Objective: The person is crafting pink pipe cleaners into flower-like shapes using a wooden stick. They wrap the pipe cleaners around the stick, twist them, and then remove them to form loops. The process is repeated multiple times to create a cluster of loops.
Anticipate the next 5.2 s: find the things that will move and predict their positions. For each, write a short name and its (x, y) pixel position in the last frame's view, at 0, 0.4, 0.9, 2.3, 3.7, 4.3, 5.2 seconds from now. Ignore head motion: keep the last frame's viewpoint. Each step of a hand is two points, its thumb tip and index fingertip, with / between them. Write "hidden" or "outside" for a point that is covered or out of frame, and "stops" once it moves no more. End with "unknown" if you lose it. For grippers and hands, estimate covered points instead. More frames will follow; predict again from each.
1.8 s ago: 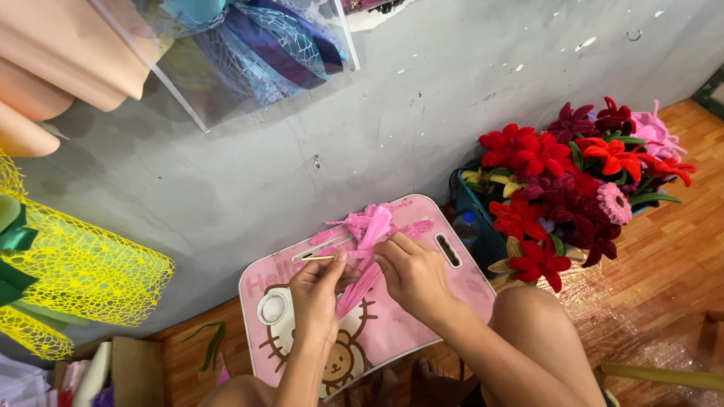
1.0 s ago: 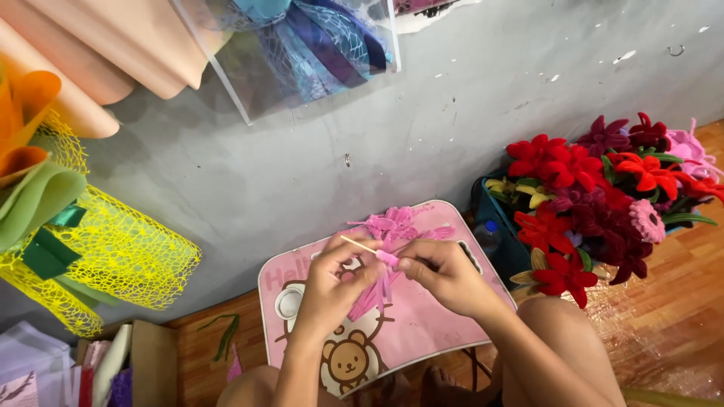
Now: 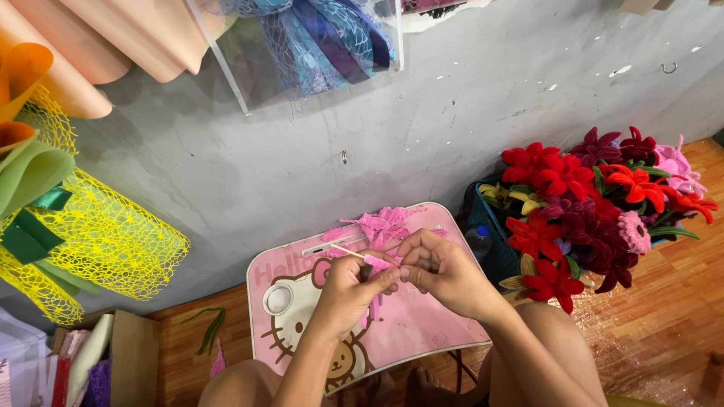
thin wooden stick: (365, 258) (378, 262) (408, 214) (420, 218) (418, 206) (413, 226) (400, 236)
pink pipe cleaner flower piece: (377, 269) (355, 261) (328, 248) (375, 264) (377, 253) (352, 236) (344, 235)
left hand: (402, 271)/(399, 270) (374, 257)/(372, 251) (343, 237)/(340, 226) (371, 266)/(372, 254) (371, 264)/(369, 247) (345, 246)/(336, 232) (339, 244)/(327, 228)
right hand: (396, 271)/(400, 260) (408, 271)/(403, 262) (405, 247)/(401, 245) (407, 249)/(403, 251) (415, 237)/(414, 251) (398, 250)/(400, 257) (390, 254)/(386, 260)

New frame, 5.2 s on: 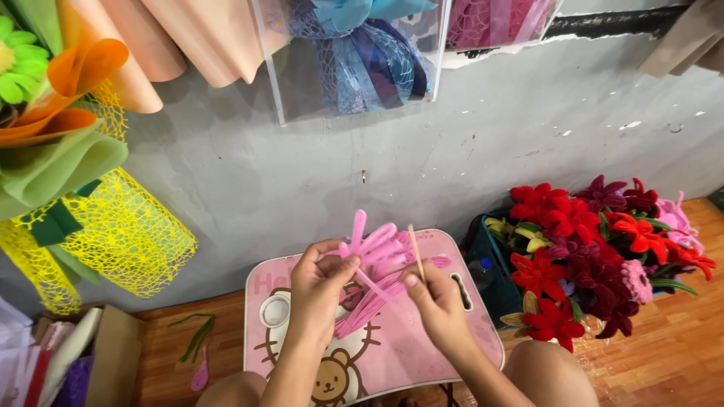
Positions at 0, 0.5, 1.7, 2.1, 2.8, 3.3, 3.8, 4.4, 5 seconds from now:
thin wooden stick: (419, 260) (421, 270) (449, 257) (422, 285) (433, 269) (416, 270) (423, 277) (425, 288) (440, 284)
pink pipe cleaner flower piece: (362, 253) (375, 261) (384, 278) (384, 287) (383, 302) (383, 303) (387, 315) (385, 306) (390, 308)
left hand: (357, 261)/(346, 244) (372, 264)/(358, 252) (382, 281)/(372, 257) (380, 290)/(375, 268) (385, 304)/(388, 293) (381, 305)/(387, 285) (385, 318)/(393, 303) (384, 306)/(392, 290) (390, 309)/(399, 291)
right hand: (407, 278)/(401, 283) (408, 285)/(419, 300) (419, 276)/(416, 272) (425, 278)/(430, 281) (414, 286)/(409, 278) (417, 289)/(415, 285) (421, 290)/(428, 297) (423, 293)/(425, 291) (436, 289)/(434, 288)

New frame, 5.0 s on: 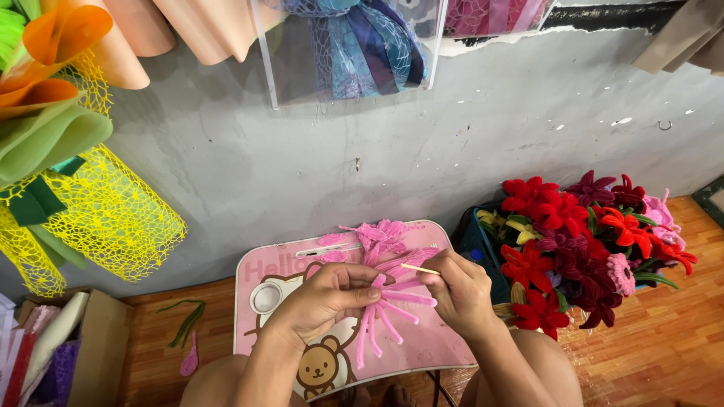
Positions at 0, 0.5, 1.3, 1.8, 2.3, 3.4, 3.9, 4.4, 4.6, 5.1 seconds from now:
thin wooden stick: (431, 272) (433, 266) (431, 233) (408, 242) (404, 245) (515, 209) (459, 247) (438, 249) (461, 257) (466, 263)
pink pipe cleaner flower piece: (380, 295) (392, 298) (357, 239) (371, 247) (364, 243) (388, 251) (347, 241) (394, 247) (405, 250) (403, 248)
left hand: (380, 296)/(389, 279) (391, 301)/(397, 285) (362, 252)/(355, 244) (375, 257)/(369, 245) (367, 251)/(357, 244) (389, 262)/(377, 254) (343, 245)/(336, 241) (393, 265)/(388, 249) (394, 267)/(389, 258) (379, 262)/(367, 249)
right hand: (426, 276)/(424, 276) (434, 269)/(436, 275) (426, 252)/(400, 263) (388, 268)/(386, 277) (382, 278)/(387, 288) (482, 236)/(475, 239) (426, 269)/(421, 282) (398, 260)/(408, 279) (407, 261)/(404, 269) (405, 259)/(399, 271)

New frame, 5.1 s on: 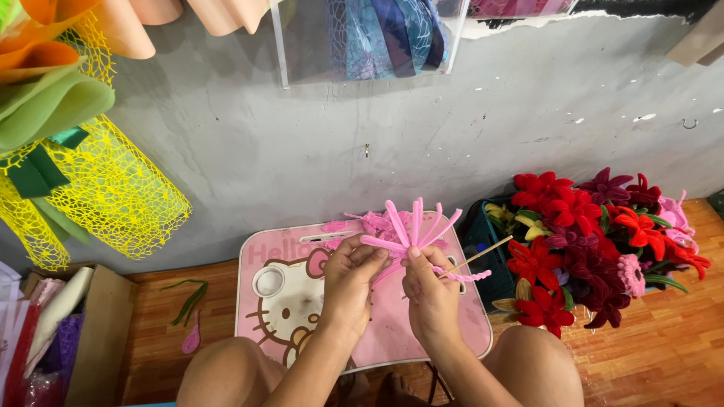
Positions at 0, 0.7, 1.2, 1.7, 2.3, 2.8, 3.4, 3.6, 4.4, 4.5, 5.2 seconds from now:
thin wooden stick: (476, 257) (521, 223) (543, 224) (505, 217) (519, 246) (428, 267) (452, 210) (448, 214) (506, 208) (509, 206) (439, 238)
pink pipe cleaner flower piece: (412, 239) (455, 217) (477, 216) (449, 222) (470, 225) (392, 245) (366, 237) (360, 235) (390, 253) (390, 253) (402, 251)
left hand: (386, 252)/(374, 238) (368, 246)/(349, 244) (398, 269)/(394, 277) (373, 267)/(377, 284) (372, 276)/(402, 268) (374, 230)/(421, 255) (392, 264)/(394, 219) (383, 255)/(379, 209) (401, 273)/(408, 240) (402, 275)/(409, 241) (377, 239)/(419, 239)
right hand: (413, 250)/(406, 261) (454, 222)/(452, 239) (474, 219)/(471, 237) (445, 226)/(449, 243) (468, 230)/(461, 236) (387, 268)/(388, 289) (446, 228)/(434, 249) (443, 232)/(433, 259) (467, 228)/(484, 260) (467, 229)/(482, 260) (403, 256)/(416, 290)

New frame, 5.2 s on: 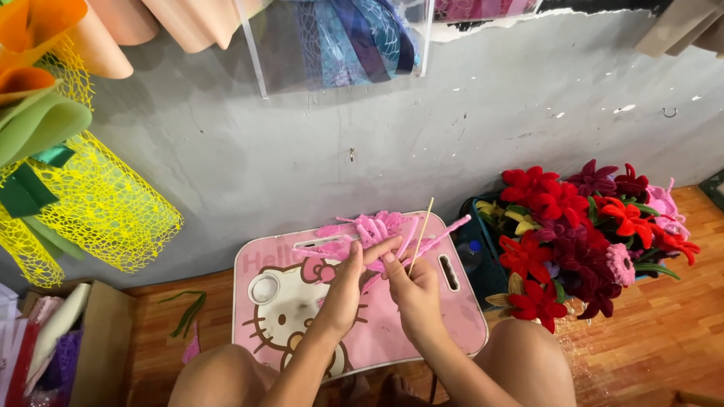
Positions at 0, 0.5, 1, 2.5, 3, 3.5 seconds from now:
thin wooden stick: (421, 236) (442, 216) (437, 215) (434, 221) (401, 233) (398, 261)
pink pipe cleaner flower piece: (385, 251) (375, 252) (382, 267) (360, 246) stops
left hand: (356, 240)/(401, 239) (386, 272)/(392, 238) (408, 299)/(423, 282) (368, 250)/(388, 222) (376, 254)/(386, 225) (381, 256)/(380, 222)
right hand: (387, 256)/(401, 289) (411, 245)/(412, 252) (409, 251)/(411, 260) (410, 249)/(402, 252) (383, 264)/(383, 274) (388, 265)/(391, 264)

